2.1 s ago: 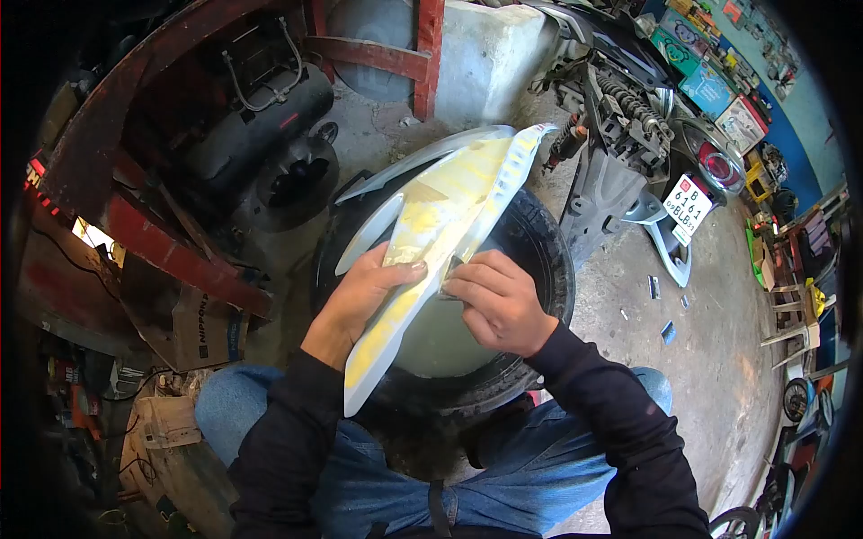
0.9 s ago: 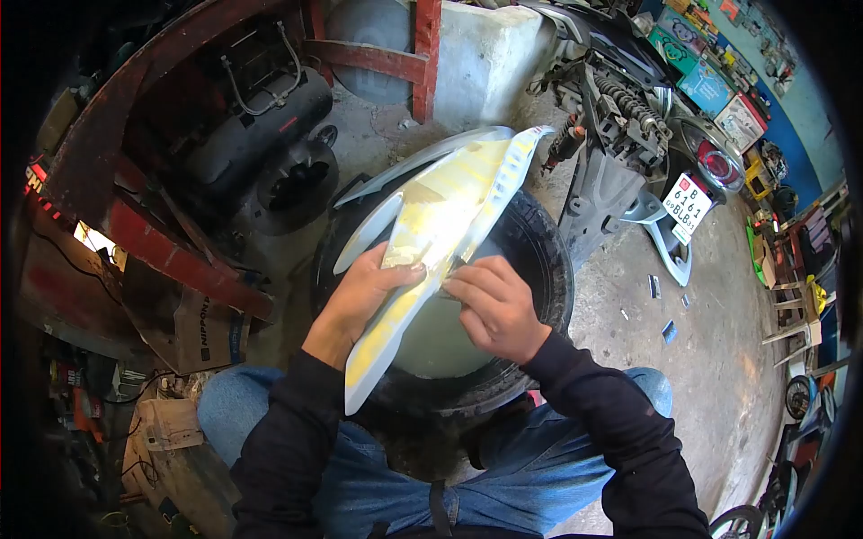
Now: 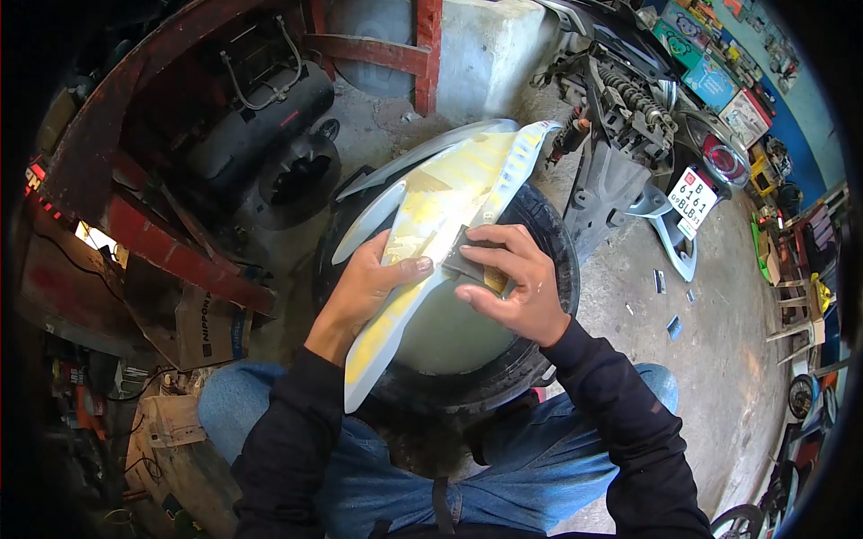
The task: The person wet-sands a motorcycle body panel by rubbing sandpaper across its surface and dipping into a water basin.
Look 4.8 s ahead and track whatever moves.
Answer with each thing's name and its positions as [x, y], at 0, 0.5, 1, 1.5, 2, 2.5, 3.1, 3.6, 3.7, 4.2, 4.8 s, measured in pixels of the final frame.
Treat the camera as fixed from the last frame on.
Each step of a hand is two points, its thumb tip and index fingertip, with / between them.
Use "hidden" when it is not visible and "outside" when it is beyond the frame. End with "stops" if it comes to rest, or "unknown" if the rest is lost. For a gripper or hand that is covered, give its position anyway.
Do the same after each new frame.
yellow and grey motorcycle body panel: [434, 218] [439, 220] [435, 218] [423, 230] stops
folded dark sandpaper: [472, 263] [492, 263] [490, 280] [483, 289] [487, 290] [488, 289] [488, 268] [491, 257] [491, 261] [495, 284] [493, 276]
left hand: [428, 261]/[424, 237] [442, 267]/[434, 235] [448, 273]/[433, 247] [447, 274]/[424, 260] [452, 280]/[426, 266] [450, 280]/[430, 263] [453, 274]/[434, 255] [452, 278]/[432, 258] [450, 277]/[434, 256] [457, 285]/[453, 268] [453, 283]/[449, 269]
right hand: [465, 285]/[467, 253] [472, 270]/[495, 226] [469, 272]/[484, 274] [467, 273]/[477, 283] [473, 269]/[485, 278] [470, 267]/[481, 277] [470, 257]/[480, 265] [473, 248]/[480, 257] [476, 252]/[482, 260] [476, 271]/[484, 284] [476, 264]/[481, 273]

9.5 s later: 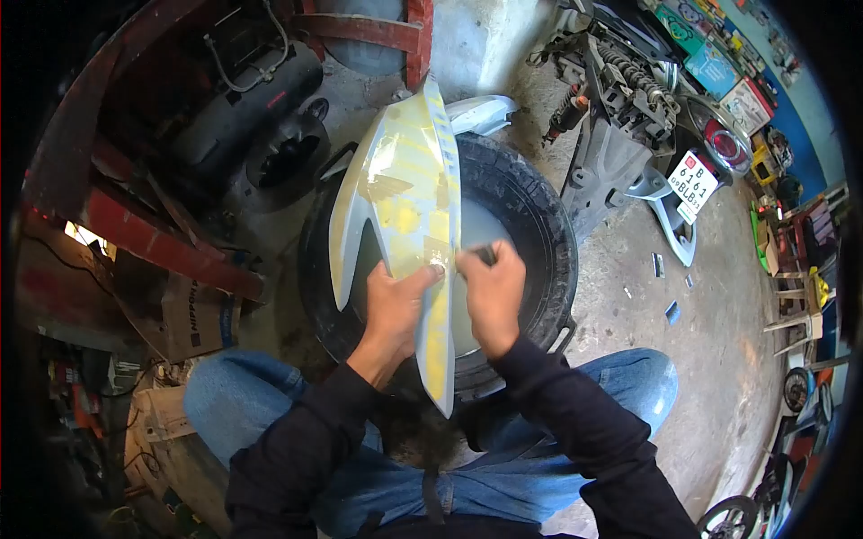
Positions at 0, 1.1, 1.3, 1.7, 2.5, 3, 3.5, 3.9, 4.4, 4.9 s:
folded dark sandpaper: [481, 256] [465, 293] [465, 298] [476, 256] stops
left hand: [440, 268]/[438, 251] [422, 256]/[423, 240] [422, 254]/[422, 239] [427, 258]/[426, 241] [439, 264]/[436, 246] [437, 264]/[436, 246] [436, 263]/[434, 248] [438, 264]/[436, 247] [436, 258]/[433, 243] [433, 255]/[434, 240]
right hand: [461, 253]/[470, 263] [462, 299]/[447, 244] [464, 297]/[450, 259] [458, 249]/[471, 258] [461, 254]/[474, 269] [462, 257]/[475, 273] [461, 258]/[478, 273] [462, 258]/[477, 271] [460, 255]/[475, 272] [460, 250]/[475, 266]

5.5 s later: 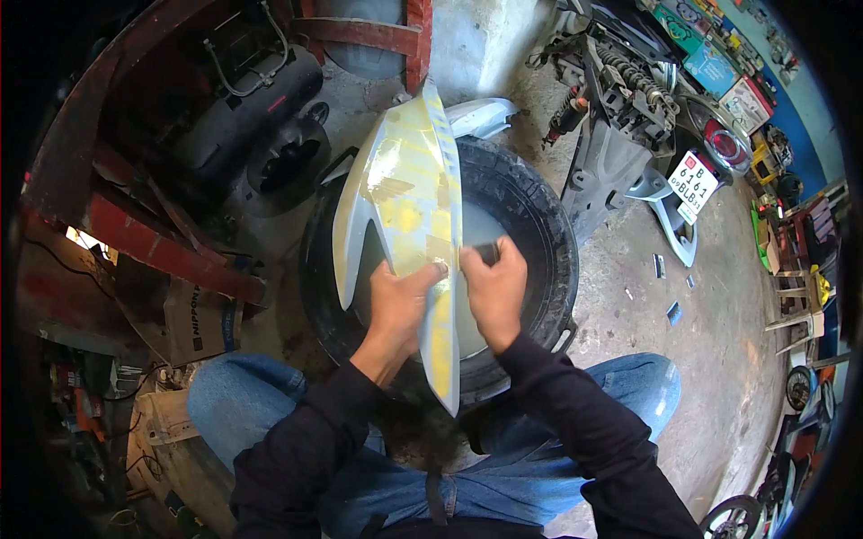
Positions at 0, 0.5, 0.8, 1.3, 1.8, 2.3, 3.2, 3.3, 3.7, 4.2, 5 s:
yellow and grey motorcycle body panel: [413, 213] [410, 217] [409, 218] [405, 218] [406, 220] [404, 223] stops
folded dark sandpaper: [484, 253] [481, 251] [479, 267] [476, 259] [476, 244] [476, 244] [474, 258] [475, 231] [474, 262] [472, 267] [474, 254]
left hand: [443, 266]/[441, 249] [440, 270]/[438, 253] [435, 270]/[434, 252] [430, 271]/[430, 254] [431, 275]/[430, 257] [429, 277]/[429, 260] [431, 280]/[430, 265] [433, 281]/[433, 264] [425, 277]/[424, 260] [428, 279]/[427, 263] [431, 280]/[429, 265]

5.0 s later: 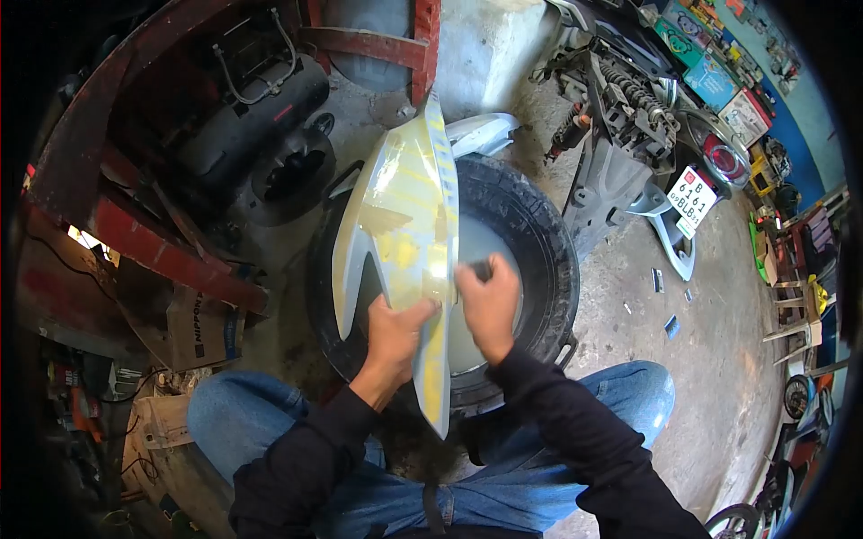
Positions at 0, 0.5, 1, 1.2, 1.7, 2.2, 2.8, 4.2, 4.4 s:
folded dark sandpaper: [479, 271] [480, 278] [480, 295] [482, 289] [480, 285] [481, 269] [480, 290] [472, 289] [473, 269]
left hand: [437, 296]/[435, 281] [436, 296]/[435, 281] [436, 293]/[437, 278] [436, 291]/[436, 276] [433, 278]/[433, 266] stops
right hand: [459, 259]/[472, 276] [460, 269]/[472, 284] [460, 278]/[474, 291] [463, 268]/[478, 283] [459, 269]/[472, 284] [461, 260]/[476, 277] [458, 281]/[472, 294] [454, 274]/[468, 286] [453, 271]/[466, 284]

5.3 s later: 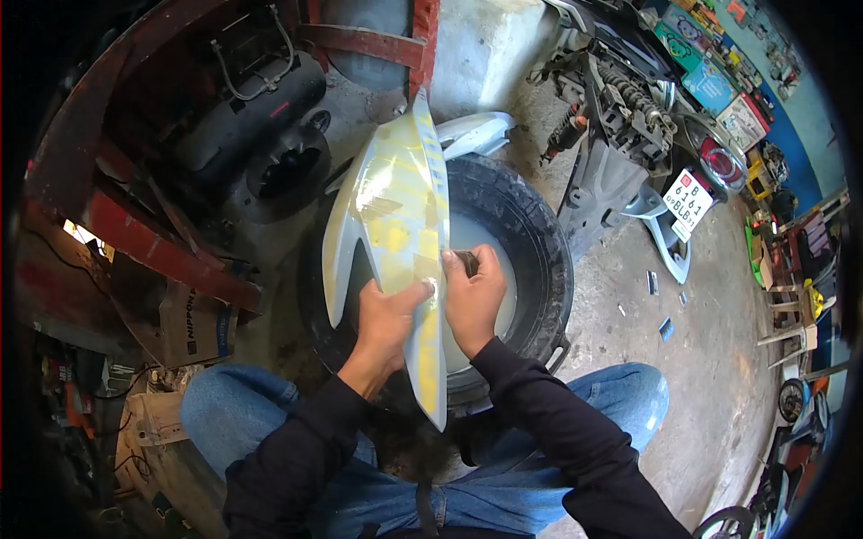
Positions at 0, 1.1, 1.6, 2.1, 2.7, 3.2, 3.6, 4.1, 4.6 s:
yellow and grey motorcycle body panel: [402, 230] [401, 232] [406, 239] [402, 243] [399, 252] [399, 246] [400, 244] [396, 240] [405, 229]
folded dark sandpaper: [467, 263] [461, 289] [472, 283] [469, 253] [464, 268] [464, 264] [465, 239] [461, 246] [476, 233]
left hand: [427, 283]/[427, 269] [426, 285]/[427, 271] [433, 290]/[432, 276] [430, 297]/[429, 283] [422, 308]/[423, 294] [421, 304]/[423, 289] [422, 302]/[424, 287] [415, 294]/[416, 278] [386, 292]/[393, 268]
right hand: [448, 257]/[461, 273] [443, 276]/[457, 292] [452, 277]/[467, 291] [453, 243]/[468, 257] [449, 254]/[463, 265] [446, 255]/[463, 267] [447, 230]/[463, 241] [442, 237]/[458, 248] [452, 224]/[462, 227]

